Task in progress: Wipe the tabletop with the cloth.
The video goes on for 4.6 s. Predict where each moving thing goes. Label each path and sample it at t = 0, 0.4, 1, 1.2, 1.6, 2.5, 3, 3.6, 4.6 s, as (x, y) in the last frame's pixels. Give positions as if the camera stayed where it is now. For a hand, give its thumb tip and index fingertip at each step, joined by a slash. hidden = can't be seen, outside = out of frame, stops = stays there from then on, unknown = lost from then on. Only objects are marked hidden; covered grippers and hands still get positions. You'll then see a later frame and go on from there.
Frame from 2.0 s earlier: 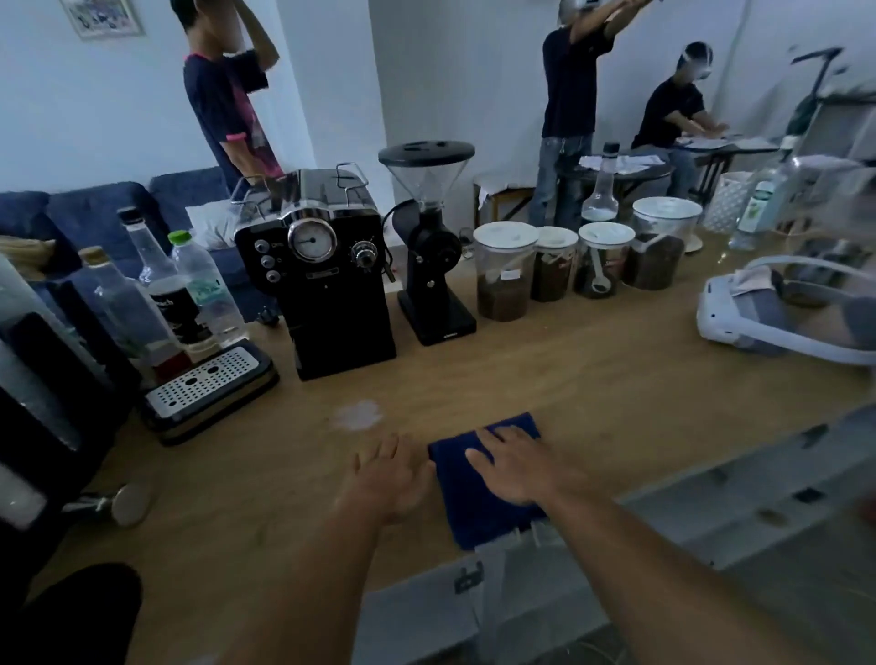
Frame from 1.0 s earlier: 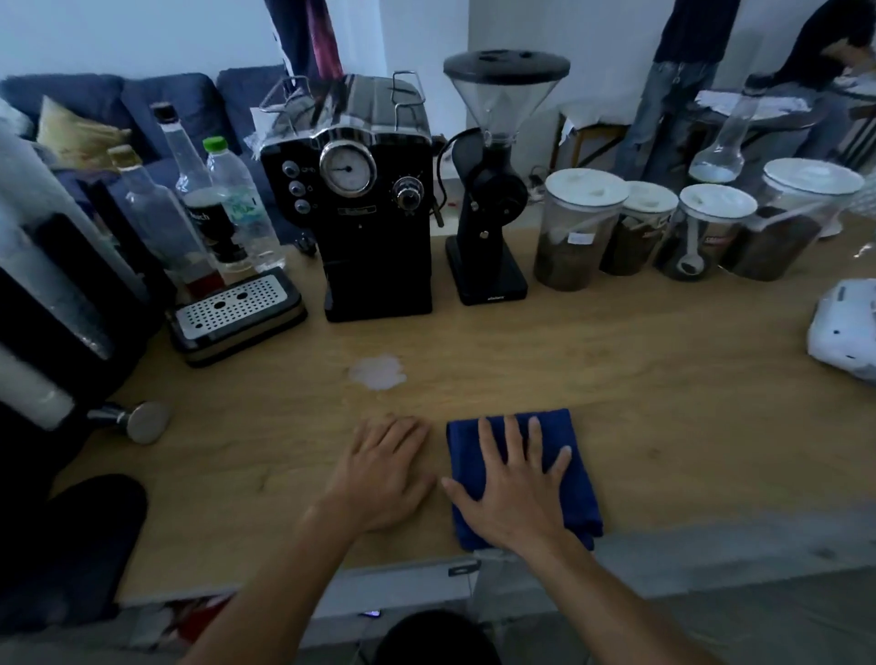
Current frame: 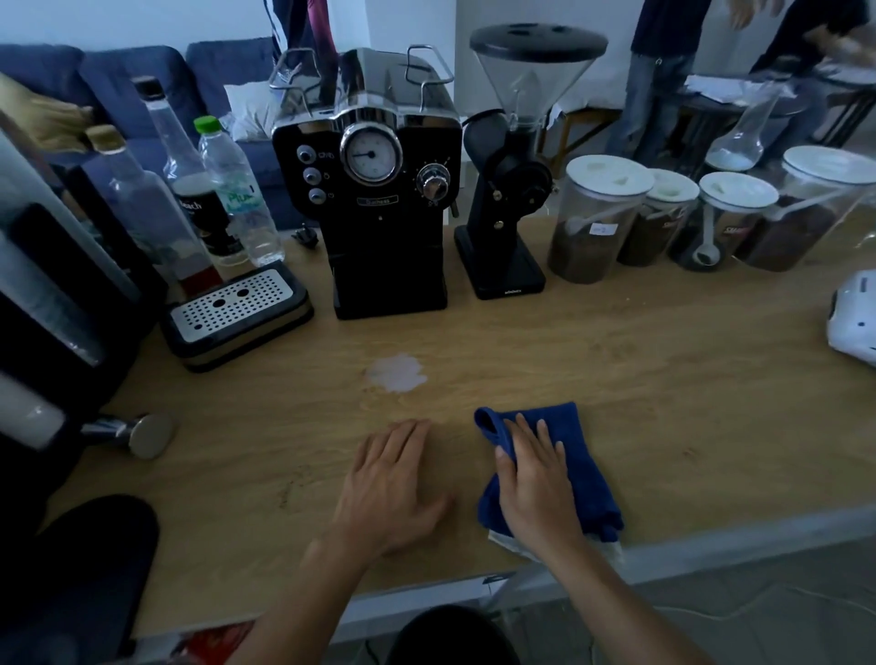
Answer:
blue cloth: (550, 474) (473, 458) (449, 464) (443, 466) (450, 478) (396, 469) (397, 500) (358, 492) (331, 479)
left hand: (455, 486)/(427, 411) (394, 517)/(348, 428) (389, 527)/(348, 428) (359, 543)/(313, 437) (297, 560)/(243, 453) (300, 555)/(242, 453) (287, 567)/(231, 463) (263, 576)/(212, 475) (234, 596)/(177, 494)
right hand: (501, 442)/(507, 411) (416, 449)/(414, 414) (386, 451)/(396, 412) (379, 473)/(386, 423) (401, 455)/(404, 422) (345, 452)/(347, 419) (346, 479)/(349, 443) (305, 489)/(299, 459) (273, 463)/(270, 439)

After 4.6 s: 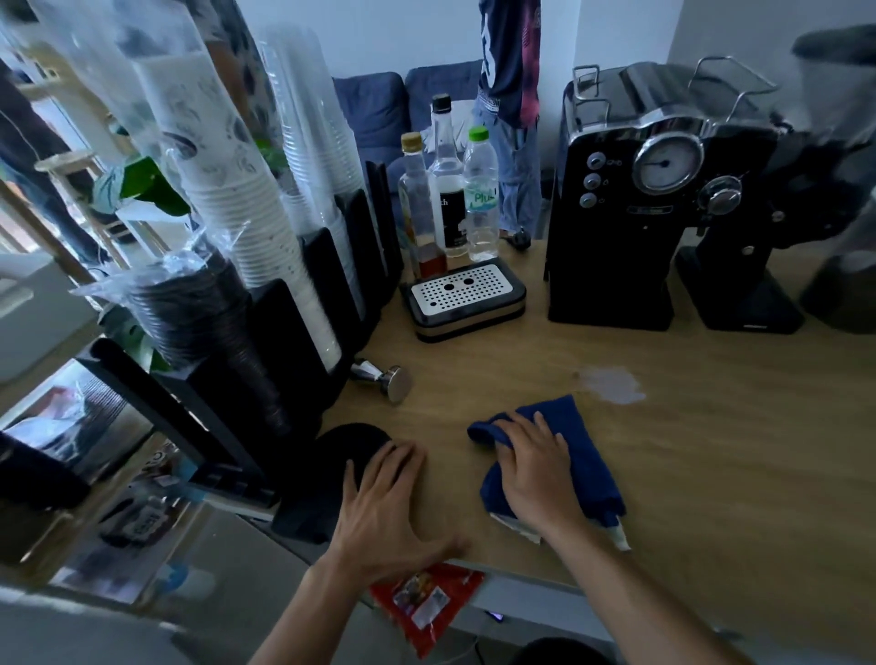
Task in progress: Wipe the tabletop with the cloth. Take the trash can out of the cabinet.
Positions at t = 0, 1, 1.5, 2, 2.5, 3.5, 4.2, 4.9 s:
blue cloth: (550, 465) (489, 473) (559, 499) (579, 503) (550, 485) stops
round black trash can: (561, 654) (561, 654) (561, 654) (561, 654) (561, 654) (561, 654) outside outside
left hand: (471, 538)/(420, 437) (442, 559)/(392, 435) (509, 572)/(451, 434) (523, 577)/(468, 435) (528, 583)/(448, 486) outside outside outside
right hand: (500, 434)/(492, 413) (440, 481)/(418, 464) (524, 525)/(488, 487) (536, 527)/(512, 471) (643, 578)/(606, 530) outside outside outside

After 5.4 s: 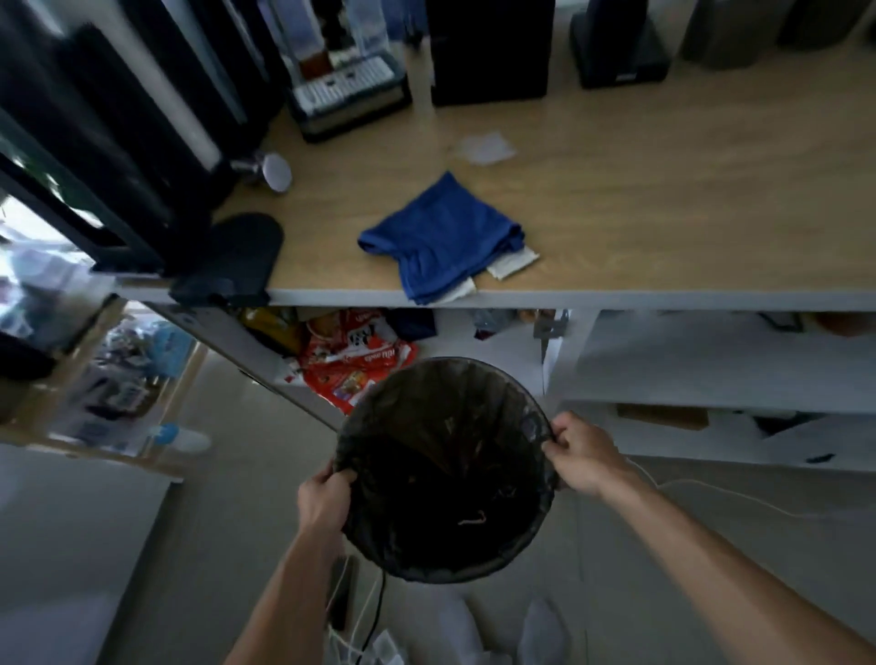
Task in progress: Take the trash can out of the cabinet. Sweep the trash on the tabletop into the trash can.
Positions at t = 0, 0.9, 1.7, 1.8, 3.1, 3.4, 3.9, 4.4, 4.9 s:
blue cloth: (442, 239) (442, 239) (459, 247) (459, 246) (530, 261) (454, 280) (509, 257) (449, 240) (417, 331)
round black trash can: (446, 469) (436, 379) (452, 378) (453, 375) (446, 378) (439, 374) stops
left hand: (353, 480)/(357, 458) (337, 347)/(340, 337) (339, 337)/(345, 324) (338, 337)/(343, 323) (333, 337)/(336, 323) (338, 337)/(348, 317) (340, 335)/(350, 318) (334, 331)/(343, 313) (332, 334)/(339, 317)
right hand: (542, 440)/(548, 444) (553, 248)/(541, 266) (381, 234)/(399, 182) (381, 230)/(397, 181) (503, 201)/(522, 191) (417, 245)/(426, 218) (482, 186)/(490, 166) (408, 187)/(418, 173) (388, 307)/(366, 294)

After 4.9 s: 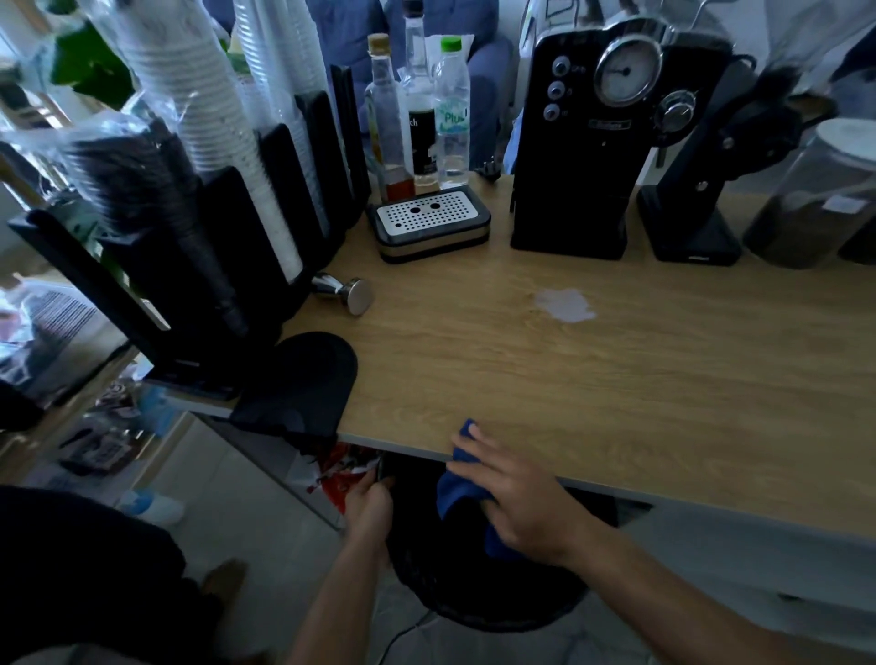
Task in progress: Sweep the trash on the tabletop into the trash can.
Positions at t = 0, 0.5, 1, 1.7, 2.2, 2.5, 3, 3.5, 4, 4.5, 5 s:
blue cloth: (482, 491) (500, 400) (437, 400) (455, 406) (403, 371) (402, 401) (432, 479) (507, 548) (604, 568) (617, 534) (618, 534)
round black trash can: (498, 537) (481, 536) (483, 531) (453, 537) (440, 523) (440, 528) (448, 538) (466, 541) (476, 542) stops
left hand: (396, 488)/(403, 465) (375, 489)/(390, 463) (376, 476)/(383, 456) (342, 500)/(355, 468) (330, 492)/(338, 466) (331, 494)/(341, 465) (337, 499)/(348, 469) (377, 488)/(386, 466) (390, 479)/(395, 461) (403, 460)/(402, 449) (404, 449)/(397, 446)
right hand: (479, 492)/(450, 463) (500, 356)/(499, 347) (409, 379)/(397, 350) (449, 357)/(445, 340) (377, 342)/(372, 327) (378, 383)/(367, 358) (424, 473)/(392, 461) (503, 515)/(485, 484) (659, 550)/(664, 535) (641, 521)/(683, 478) (665, 520)/(703, 486)

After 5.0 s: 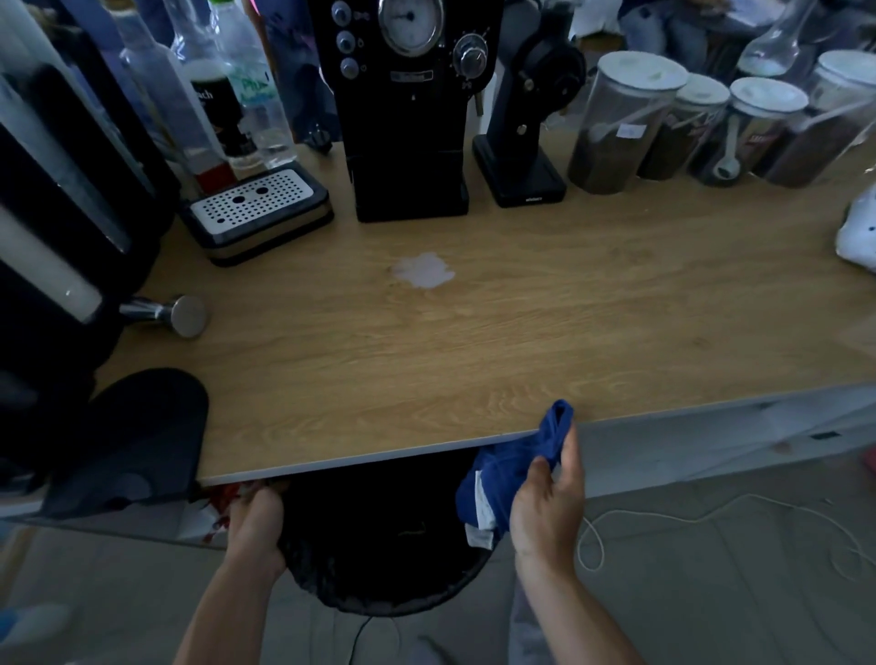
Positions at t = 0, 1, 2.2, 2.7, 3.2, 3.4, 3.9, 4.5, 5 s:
blue cloth: (511, 477) (474, 477) (306, 500) (245, 525) (249, 510) (271, 524) (259, 528) (256, 385) (270, 383)
round black trash can: (393, 525) (383, 530) (341, 535) (333, 542) (329, 540) (325, 540) (328, 541) (346, 529) (357, 525)
left hand: (292, 469)/(287, 466) (290, 483)/(292, 476) (208, 529)/(216, 504) (193, 546)/(201, 514) (189, 549)/(199, 514) (187, 548)/(197, 514) (194, 548)/(201, 516) (218, 540)/(224, 510) (229, 529)/(229, 501)
right hand: (545, 452)/(568, 411) (485, 461)/(500, 415) (298, 497)/(292, 440) (234, 493)/(227, 435) (270, 523)/(220, 483) (294, 516)/(239, 487) (267, 510)/(224, 486) (283, 354)/(266, 329) (323, 353)/(323, 346)

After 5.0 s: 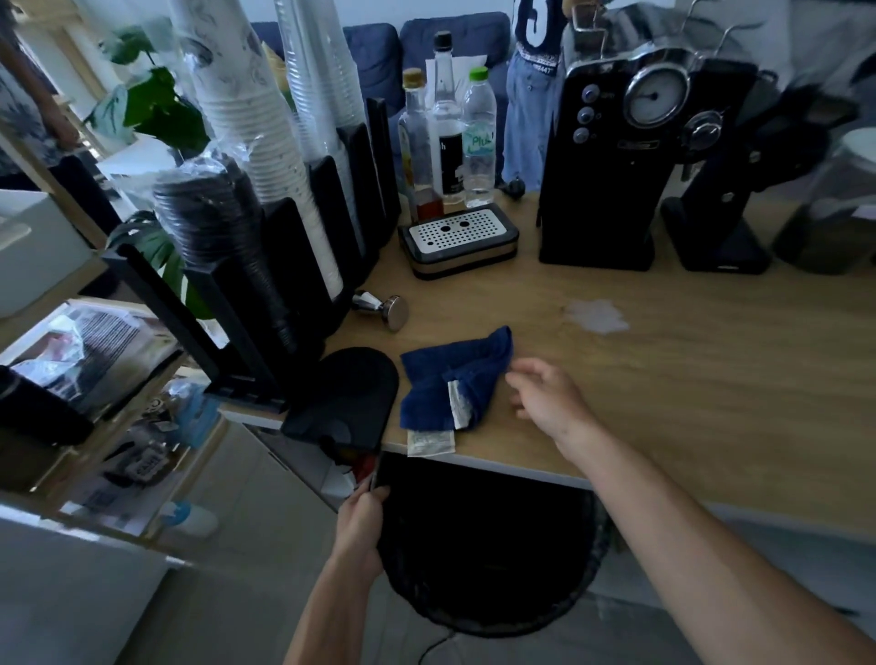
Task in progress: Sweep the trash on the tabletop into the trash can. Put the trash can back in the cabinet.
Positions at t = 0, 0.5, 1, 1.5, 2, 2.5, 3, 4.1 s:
round black trash can: (493, 535) (501, 574) outside outside outside outside (546, 663) outside
left hand: (389, 496)/(396, 472) (383, 557)/(389, 523) (409, 659)/(414, 615) (477, 657)/outside (494, 653)/(481, 652) (495, 640)/(492, 610) (489, 633)/(486, 596) (586, 629)/(558, 579)
right hand: (506, 370)/(502, 365) (529, 467)/(522, 487) (625, 576)/(611, 535) outside/(690, 613) outside/(657, 642) outside/(615, 631) outside/(603, 619) (659, 640)/(668, 600)

